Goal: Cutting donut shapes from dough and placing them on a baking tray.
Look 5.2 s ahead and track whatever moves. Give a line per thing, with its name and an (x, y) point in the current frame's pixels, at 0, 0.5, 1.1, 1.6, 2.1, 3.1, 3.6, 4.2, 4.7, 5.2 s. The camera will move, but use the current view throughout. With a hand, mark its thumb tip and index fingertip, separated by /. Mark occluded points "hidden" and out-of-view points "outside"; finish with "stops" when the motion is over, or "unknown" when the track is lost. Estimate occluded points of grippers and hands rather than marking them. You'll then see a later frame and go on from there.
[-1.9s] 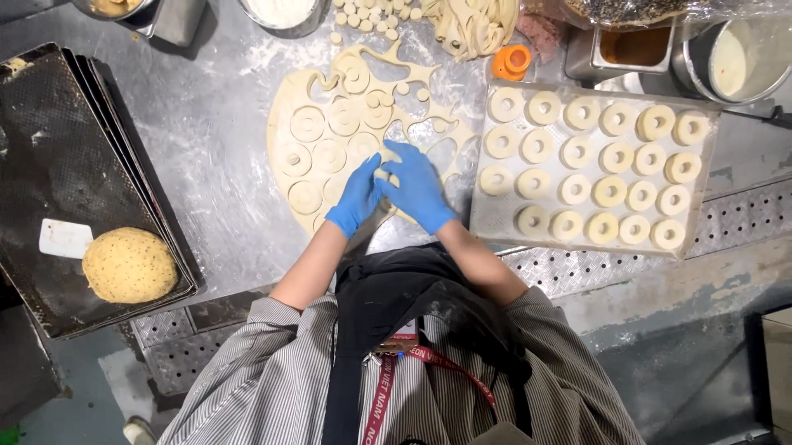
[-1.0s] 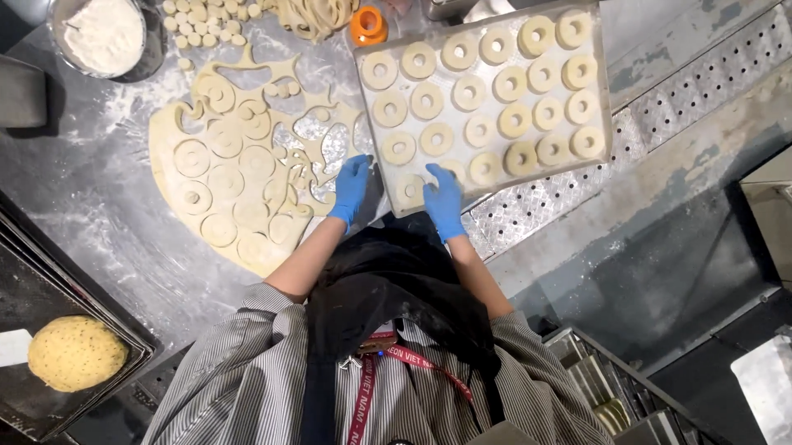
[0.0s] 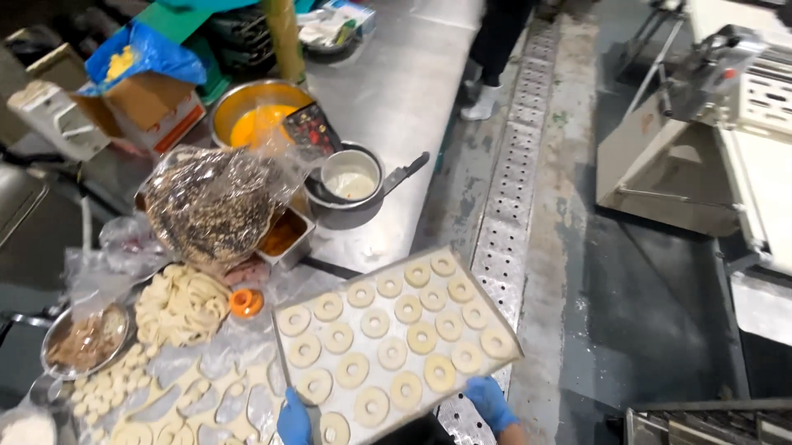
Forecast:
metal tray of dough rings: (396, 346) (529, 348) (607, 315) (688, 342) outside outside outside hidden hidden hidden
textured silver baking tray: hidden hidden hidden hidden hidden (789, 367) (588, 330) (452, 338) (400, 322) (363, 326)
dough ring: (371, 405) (466, 379) (548, 345) (655, 384) outside outside outside hidden hidden hidden
left hand: (290, 379)/(297, 389) (404, 313)/(401, 327) (496, 281)/(489, 295) (569, 327)/(561, 337) (685, 386)/(679, 392) (637, 371)/(624, 385) (493, 334)/(483, 357) (358, 412)/(356, 415) (358, 424)/(362, 433) (351, 430)/(362, 443)
right hand: (466, 372)/(462, 364) (569, 441)/(575, 420) (657, 421)/(660, 409) (674, 414)/(656, 394) outside (677, 396)/(674, 393) (684, 419)/(686, 412) (532, 339)/(520, 332) (493, 297)/(499, 288) (240, 416)/(226, 410)

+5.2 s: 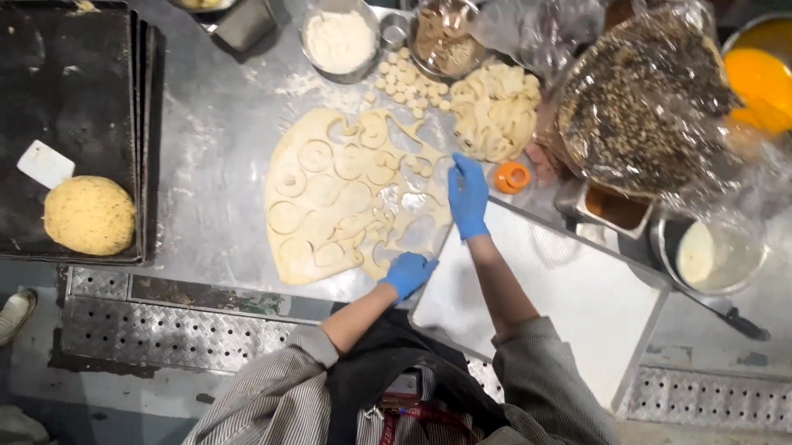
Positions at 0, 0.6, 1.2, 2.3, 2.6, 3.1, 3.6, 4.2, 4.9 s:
textured silver baking tray: (544, 303) (544, 303) (544, 303) (546, 277) (547, 277) (551, 277) (549, 279) (545, 284) (556, 226)
left hand: (434, 262)/(421, 270) (288, 214)/(301, 222) (413, 240)/(405, 245) (423, 259)/(418, 261) (425, 259)/(418, 261) (424, 257)/(415, 257) (424, 256)/(416, 256) (427, 264)/(419, 268) (289, 211)/(301, 211)
right hand: (449, 172)/(454, 158) (351, 34)/(343, 29) (491, 163)/(494, 155) (457, 215)/(469, 189) (461, 205)/(474, 181) (537, 247)/(569, 238) (468, 260)/(490, 237) (465, 215)/(487, 207) (369, 29)/(368, 25)

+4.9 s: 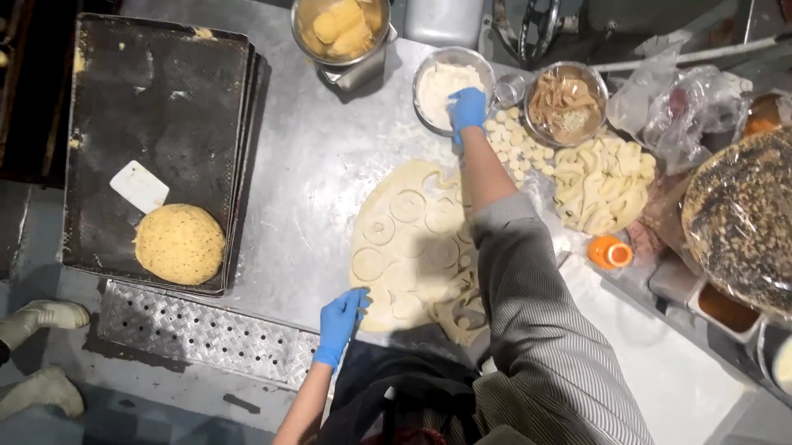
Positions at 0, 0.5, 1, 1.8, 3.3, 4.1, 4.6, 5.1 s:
textured silver baking tray: (643, 358) (643, 358) (661, 402) (666, 412) (644, 371) stops
rolled dough sheet with cutouts: (418, 253) (418, 253) (418, 253) (418, 253) (418, 253) (442, 241) (474, 263) (474, 263)
dough ring: (407, 205) (407, 205) (407, 205) (407, 205) (407, 205) (407, 205) (419, 197) (486, 263)
left hand: (357, 293)/(367, 292) (480, 316)/(472, 321) (497, 351)/(491, 347) (502, 342)/(492, 339) (503, 328)/(491, 335) (394, 174)/(383, 166) (422, 208)/(418, 197) (470, 248)/(475, 239)
right hand: (451, 103)/(450, 98) (614, 357)/(617, 352) (542, 360)/(573, 354) (688, 412)/(717, 438) (577, 317)/(584, 303) (502, 177)/(508, 170) (507, 211)/(509, 203) (496, 269)/(504, 258)

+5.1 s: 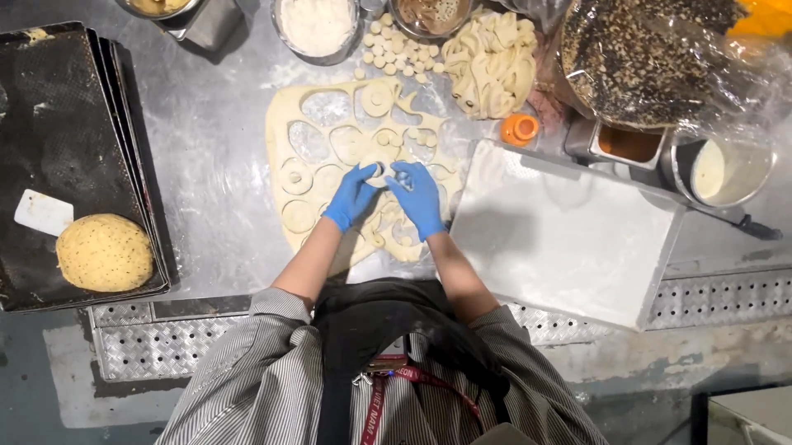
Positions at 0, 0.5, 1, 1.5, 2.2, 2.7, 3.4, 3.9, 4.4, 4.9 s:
dough ring: (379, 173) (430, 209) (497, 169) (519, 154) stops
dough ring: (376, 99) (376, 99) (376, 99) (376, 99) (386, 147) (389, 144) (499, 189) (504, 186) (510, 183) (510, 183)
dough ring: (350, 145) (350, 145) (350, 145) (350, 145) (350, 145) (350, 145) (350, 145) (350, 145) (381, 131) (433, 167)
left hand: (373, 168)/(379, 159) (410, 191)/(422, 188) (371, 186)/(375, 177) (378, 127)/(377, 128) (380, 133)/(389, 130) (390, 151)/(384, 136) (406, 150)/(402, 129) (353, 149)/(348, 136) (385, 144)/(377, 135) (416, 155)/(414, 150)
right hand: (393, 177)/(398, 165) (435, 203)/(442, 185) (488, 170)/(501, 159) (407, 115)/(417, 104) (401, 107)/(404, 104) (392, 154)/(397, 136) (493, 187)/(500, 179) (469, 177)/(480, 152) (425, 153)/(421, 136) (440, 175)/(436, 158)

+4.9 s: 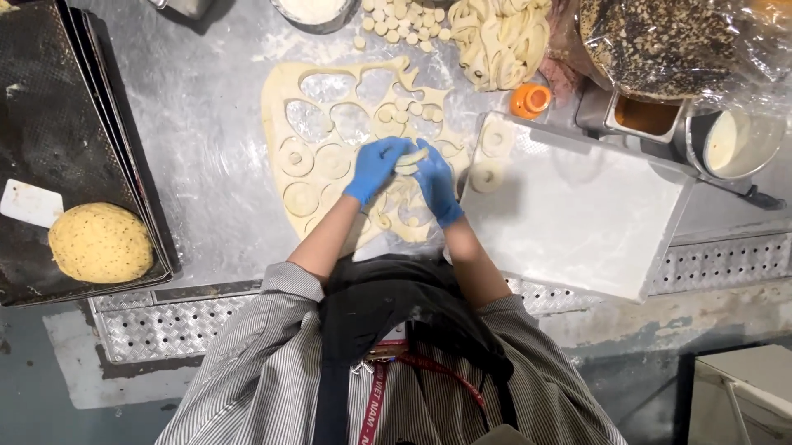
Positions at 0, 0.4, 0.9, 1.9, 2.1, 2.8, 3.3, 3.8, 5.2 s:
dough ring: (410, 158) (476, 213) (493, 219) stops
dough ring: (369, 160) (369, 160) (363, 163) (466, 246) (468, 240) (469, 252) stops
dough ring: (332, 161) (332, 161) (332, 161) (332, 161) (338, 155) (315, 151) (506, 170) (523, 163) (550, 155)
left hand: (395, 141)/(394, 136) (327, 132)/(320, 126) (356, 161)/(354, 150) (300, 136)/(297, 127) (322, 144)/(312, 139) (314, 147)/(311, 136) (397, 153)/(401, 143) (362, 128)/(353, 123) (386, 127)/(381, 115)
right hand: (420, 163)/(415, 145) (472, 207)/(473, 198) (482, 200)/(492, 190) (463, 240)/(466, 232) (467, 238)/(476, 228) (480, 222)/(482, 214) (497, 165)/(504, 150) (507, 163)/(516, 151) (442, 164)/(441, 153)

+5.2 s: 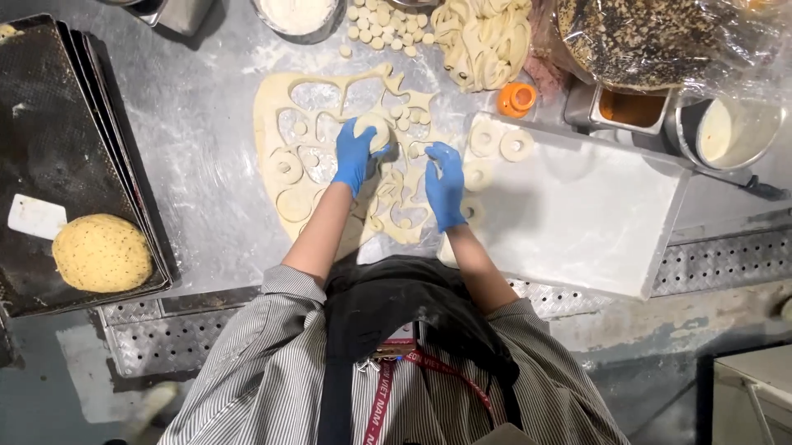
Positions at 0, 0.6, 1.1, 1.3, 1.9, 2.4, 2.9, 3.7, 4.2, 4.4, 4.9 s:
dough ring: (371, 130) (421, 149) (511, 179) (518, 180) (515, 153) stops
dough ring: hidden hidden hidden hidden (396, 174) (396, 174) (396, 164) (469, 197) (472, 196) (485, 199) (499, 202)
dough ring: hidden (355, 201) (355, 201) (355, 201) (355, 201) (355, 201) (355, 201) (331, 183) (312, 172) (320, 165) (370, 169)
left hand: (377, 129)/(372, 118) (407, 141)/(406, 130) (355, 175)/(354, 163) (324, 190)/(322, 180) (283, 143)/(275, 138) (294, 131)/(286, 131) (333, 140)/(327, 130) (336, 187)/(328, 175) (296, 164)/(297, 151) (284, 153)/(298, 142) (317, 149)/(332, 140)
right hand: (432, 162)/(431, 151) (448, 172)/(452, 158) (486, 174)/(503, 163) (486, 186)/(515, 153) (441, 166)/(447, 149) (419, 164)/(419, 160) (401, 169)/(407, 160) (465, 200)/(463, 189) (460, 196)/(461, 191) (477, 201)/(477, 193) (505, 198)/(513, 186)

